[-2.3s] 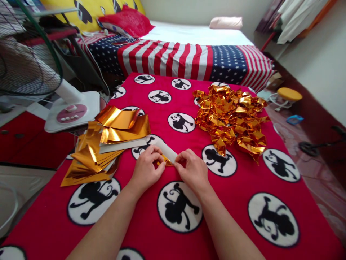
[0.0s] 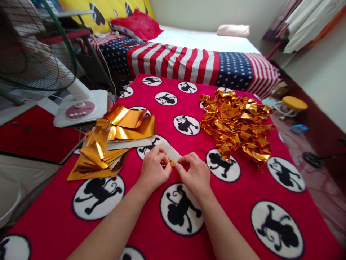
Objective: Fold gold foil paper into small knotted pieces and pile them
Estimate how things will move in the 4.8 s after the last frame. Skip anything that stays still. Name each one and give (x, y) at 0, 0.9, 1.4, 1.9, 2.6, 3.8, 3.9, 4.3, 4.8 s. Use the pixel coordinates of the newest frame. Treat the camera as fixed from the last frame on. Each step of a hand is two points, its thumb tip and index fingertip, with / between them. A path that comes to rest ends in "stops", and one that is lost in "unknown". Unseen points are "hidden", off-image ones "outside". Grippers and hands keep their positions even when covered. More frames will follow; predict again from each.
left hand: (167, 162)/(167, 166) (162, 162)/(164, 165) (158, 177)/(168, 166) (163, 179)/(169, 167) (166, 174)/(176, 164) (165, 172)/(175, 164) (165, 172)/(175, 164) (166, 172)/(174, 164) (169, 170)/(173, 164)
right hand: (178, 163)/(179, 164) (176, 163)/(170, 162) (176, 163)/(170, 162) (176, 163)/(171, 162) (180, 158)/(180, 159) (180, 156)/(180, 157) (183, 155)/(181, 155) (178, 160)/(181, 153) (189, 162)/(188, 156)

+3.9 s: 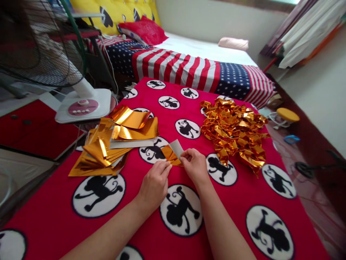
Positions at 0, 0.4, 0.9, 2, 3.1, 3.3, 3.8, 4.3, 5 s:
gold foil paper sheet with white backing: (174, 153) (173, 153) (175, 155) (183, 155) (186, 153) stops
left hand: (166, 173)/(175, 166) (167, 173)/(175, 165) (170, 171)/(174, 165) (178, 163)/(180, 163) (181, 161)/(185, 159) (182, 161)/(185, 158) (181, 164)/(184, 163) stops
right hand: (183, 157)/(181, 158) (178, 162)/(181, 156) (189, 165)/(188, 159) (192, 167)/(190, 155) (188, 168)/(184, 165) (191, 167)/(184, 162) (188, 170)/(183, 172) (188, 164)/(186, 165) (188, 163)/(187, 165)

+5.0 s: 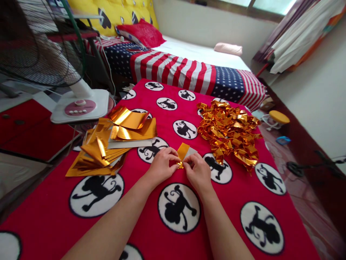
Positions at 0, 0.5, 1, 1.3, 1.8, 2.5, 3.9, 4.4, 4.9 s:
left hand: (178, 164)/(182, 163) (180, 165)/(182, 163) (180, 166)/(182, 164) (180, 165)/(183, 165) (181, 166)/(184, 164) (180, 166)/(183, 164) (173, 177)/(179, 170) (181, 177)/(183, 170) (180, 176)/(184, 168)

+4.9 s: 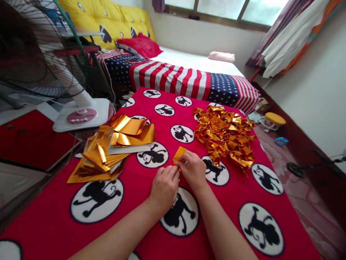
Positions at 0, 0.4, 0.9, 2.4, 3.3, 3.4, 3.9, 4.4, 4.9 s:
gold foil paper sheet with white backing: (180, 156) (175, 159) (188, 167) (179, 161) (177, 162) stops
left hand: (178, 179)/(182, 171) (178, 179)/(181, 174) (178, 170)/(177, 172) (174, 169)/(179, 169) (171, 171)/(172, 174) (171, 171)/(171, 175) stops
right hand: (179, 161)/(181, 162) (173, 152)/(176, 153) (192, 157)/(190, 158) (185, 172)/(182, 169) (180, 170)/(181, 175) stops

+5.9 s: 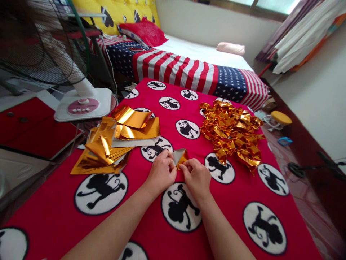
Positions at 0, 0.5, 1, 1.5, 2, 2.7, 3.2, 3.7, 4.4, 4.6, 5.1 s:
left hand: (173, 167)/(173, 172) (175, 167)/(179, 165) (173, 167)/(181, 165) (175, 166)/(180, 165) (167, 163)/(175, 165) (174, 167)/(176, 167) (173, 166)/(175, 167) (173, 166)/(178, 164) (175, 166)/(177, 164) (175, 167)/(178, 161) (177, 166)/(178, 165)
right hand: (183, 164)/(185, 169) (182, 164)/(185, 168) (188, 168)/(183, 168) (186, 168)/(184, 167) (180, 159)/(177, 164) (183, 164)/(180, 165) (182, 163)/(179, 165) (179, 162)/(180, 165) (185, 163)/(183, 164) (183, 163)/(182, 164) (182, 162)/(181, 165)

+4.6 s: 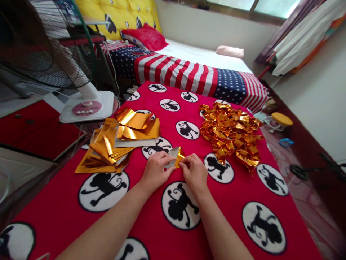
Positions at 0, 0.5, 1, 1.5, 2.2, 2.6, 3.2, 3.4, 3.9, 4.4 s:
gold foil paper sheet with white backing: (176, 157) (176, 156) (175, 157) (176, 156) (173, 158) (172, 159) (170, 163) (172, 165) (172, 166) (172, 163)
left hand: (175, 167)/(177, 161) (177, 165)/(177, 165) (176, 164)/(178, 162) (175, 164)/(178, 162) (161, 161)/(172, 162) (169, 167)/(173, 171) (175, 173)/(176, 177) (176, 175)/(176, 178) (175, 179)/(174, 179) (172, 172)/(174, 173)
right hand: (182, 163)/(182, 164) (181, 162)/(180, 165) (185, 161)/(183, 162) (183, 164)/(180, 163) (181, 166)/(174, 166) (178, 165)/(174, 166) (178, 165)/(174, 170) (179, 168)/(175, 169) (181, 171)/(176, 174) (180, 174)/(175, 173)

